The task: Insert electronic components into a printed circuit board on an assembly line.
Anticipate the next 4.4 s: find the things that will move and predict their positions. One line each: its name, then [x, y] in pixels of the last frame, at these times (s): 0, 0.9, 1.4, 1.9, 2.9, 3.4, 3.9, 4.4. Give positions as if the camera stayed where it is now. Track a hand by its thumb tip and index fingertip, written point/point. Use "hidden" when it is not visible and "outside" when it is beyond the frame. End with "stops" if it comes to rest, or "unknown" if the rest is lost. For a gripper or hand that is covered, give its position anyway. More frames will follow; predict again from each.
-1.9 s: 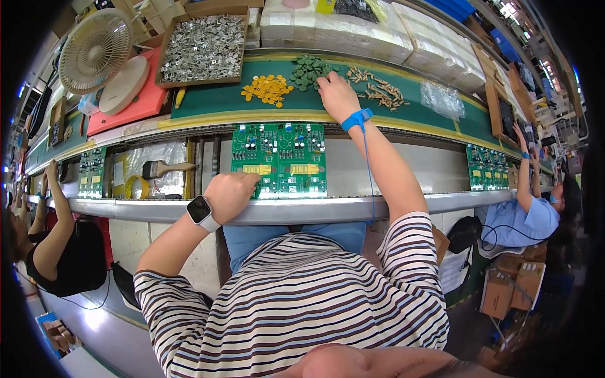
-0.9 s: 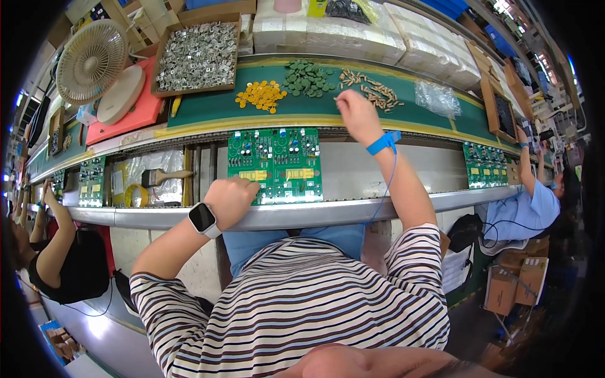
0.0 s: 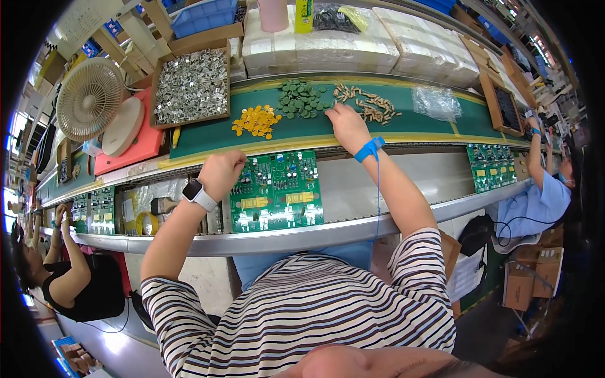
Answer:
beige resistor: [328, 111] [326, 122] [325, 123] [323, 130] [295, 162] [292, 164] [290, 161] [287, 161]
right hand: [334, 120]/[327, 114] [331, 127]/[329, 122] [329, 129]/[328, 124] [326, 135]/[326, 130] [301, 166]/[297, 163] [302, 165]/[297, 162] [300, 164]/[294, 162] [296, 169]/[291, 163]

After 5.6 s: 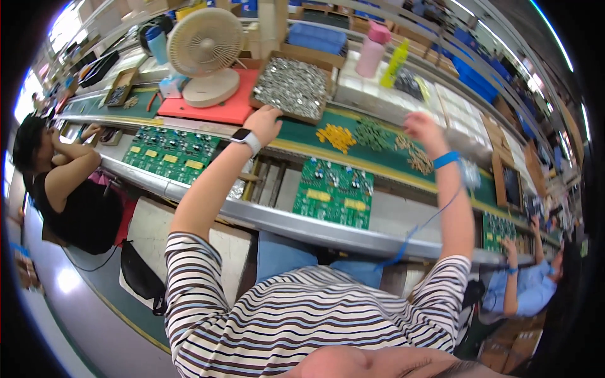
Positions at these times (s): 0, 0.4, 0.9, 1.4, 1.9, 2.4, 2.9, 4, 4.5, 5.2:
small metal terminal: hidden hidden hidden [315, 96] [361, 126] [369, 158] [368, 158] [368, 158] [368, 158] [372, 190]
small metal terminal: hidden hidden hidden hidden hidden hidden [389, 148] [378, 189] stops
small metal terminal: hidden hidden hidden [290, 85] [293, 88] [312, 122] [309, 128] [297, 129] [328, 169] [329, 186]
left hand: [282, 122]/[282, 114] [293, 99]/[295, 89] [293, 94]/[297, 91] [285, 86]/[289, 82] [293, 93]/[294, 86] [308, 123]/[313, 119] [303, 132]/[308, 126] [293, 135]/[294, 131] [320, 174]/[325, 169] [320, 196]/[324, 192]
right hand: [409, 122]/[406, 118] [314, 96]/[305, 86] [312, 96]/[313, 90] [320, 88]/[317, 89] [361, 121]/[363, 130] [369, 159]/[376, 161] [380, 154]/[380, 152] [363, 209]/[364, 206] [367, 169]/[368, 161] [377, 184]/[376, 187]

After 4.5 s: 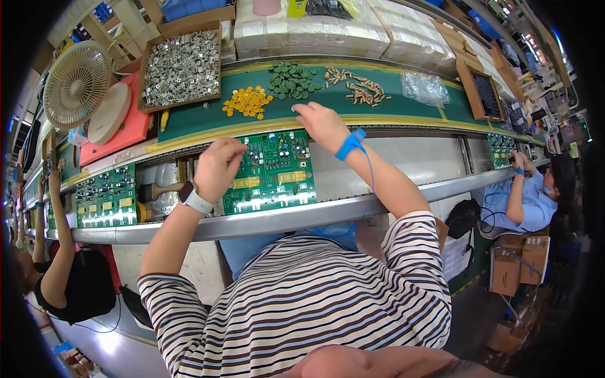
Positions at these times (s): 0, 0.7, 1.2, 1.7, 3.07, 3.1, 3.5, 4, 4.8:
small metal terminal: [294, 109] [310, 147] hidden hidden [296, 198] [296, 198] [297, 200] hidden hidden
small metal terminal: [244, 148] [256, 164] hidden hidden [251, 171] stops
left hand: [239, 156]/[243, 147] [252, 176]/[254, 171] [226, 179]/[229, 176] [232, 179]/[233, 177] [271, 209]/[282, 200] [272, 209]/[283, 200] [279, 207]/[286, 196] [300, 207]/[299, 198] [278, 223]/[283, 210]
right hand: [297, 122]/[295, 112] [314, 138]/[314, 141] [307, 157]/[306, 153] [292, 175]/[292, 168] [303, 206]/[300, 199] [304, 207]/[300, 199] [302, 204]/[298, 197] [309, 195]/[305, 189] unknown

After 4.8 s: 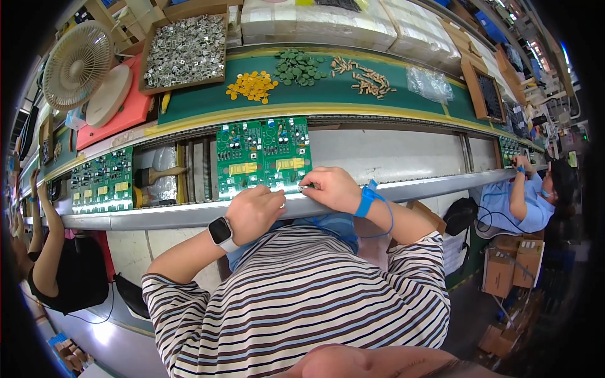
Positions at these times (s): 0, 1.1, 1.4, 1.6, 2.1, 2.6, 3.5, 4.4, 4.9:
green circuit board: [264, 158] [264, 158] [264, 158] [264, 158] [264, 158] [255, 160] [353, 152] [460, 148] [460, 148]
green circuit board: [114, 179] [114, 179] [114, 179] [114, 179] [114, 179] [114, 179] [189, 166] [271, 158] [271, 158]
yellow disc capacitor: hidden hidden hidden hidden hidden hidden hidden [263, 91] [250, 91]
left hand: [280, 210]/[285, 197] [232, 197]/[230, 186] [233, 198]/[237, 187] [235, 198]/[235, 191] [236, 199]/[235, 194] [180, 183]/[167, 159] [181, 200]/[159, 174] [259, 94]/[260, 92] [249, 93]/[248, 91]

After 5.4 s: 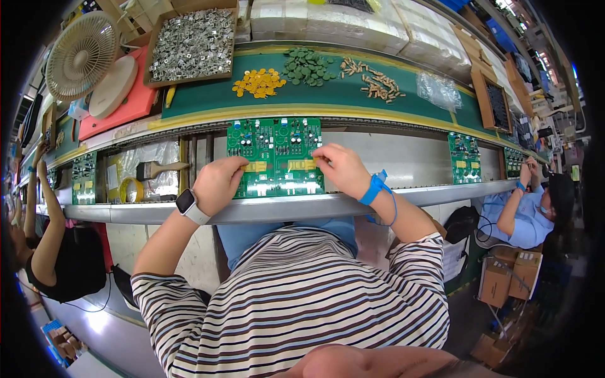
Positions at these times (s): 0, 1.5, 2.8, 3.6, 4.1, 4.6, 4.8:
yellow disc capacitor: [246, 165] [259, 146] [266, 147] hidden hidden hidden hidden
yellow disc capacitor: [313, 156] [311, 142] [310, 143] hidden hidden hidden hidden
green disc varistor: hidden hidden hidden hidden [308, 81] [310, 179] [309, 178]
green disc varistor: hidden hidden hidden hidden hidden [293, 69] [288, 92]
left hand: [240, 171]/[244, 163] [256, 149]/[254, 147] [262, 149]/[260, 148] [261, 152]/[259, 151] [294, 85]/[290, 80] [287, 81]/[289, 78] [282, 94]/[286, 91]
right hand: [317, 161]/[313, 157] [320, 151]/[316, 149] [318, 152]/[314, 148] [315, 143]/[316, 143] [307, 86]/[311, 81] [311, 185]/[307, 176] [311, 184]/[307, 175]

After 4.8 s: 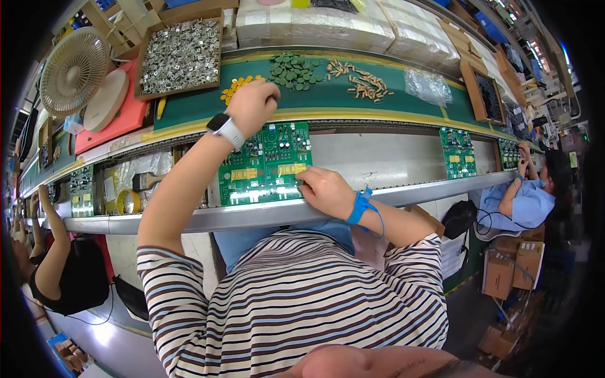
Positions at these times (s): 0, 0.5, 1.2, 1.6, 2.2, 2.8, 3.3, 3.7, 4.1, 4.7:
green disc varistor: [275, 97] [235, 172] [245, 185] [246, 185] [249, 184] hidden hidden hidden hidden hidden
beige resistor: hidden hidden hidden hidden hidden hidden [344, 79] [283, 92] [252, 116] [236, 119]
beige resistor: hidden hidden hidden hidden hidden [366, 87] [369, 81] [351, 88] [283, 131] [283, 135]
left hand: [270, 100]/[273, 96] [234, 177]/[235, 168] [241, 193]/[245, 184] [242, 194]/[245, 185] [242, 193]/[246, 187] [322, 112]/[321, 110] [343, 87]/[339, 85] [283, 93]/[281, 90] [250, 118]/[249, 114] [234, 123]/[233, 119]
right hand: [303, 187]/[299, 178] [300, 187]/[299, 181] [301, 188]/[301, 184] [302, 188]/[299, 182] [299, 189]/[300, 185] [368, 88]/[368, 85] [373, 85]/[373, 82] [358, 88]/[358, 84] [289, 136]/[285, 133] [287, 139]/[286, 136]

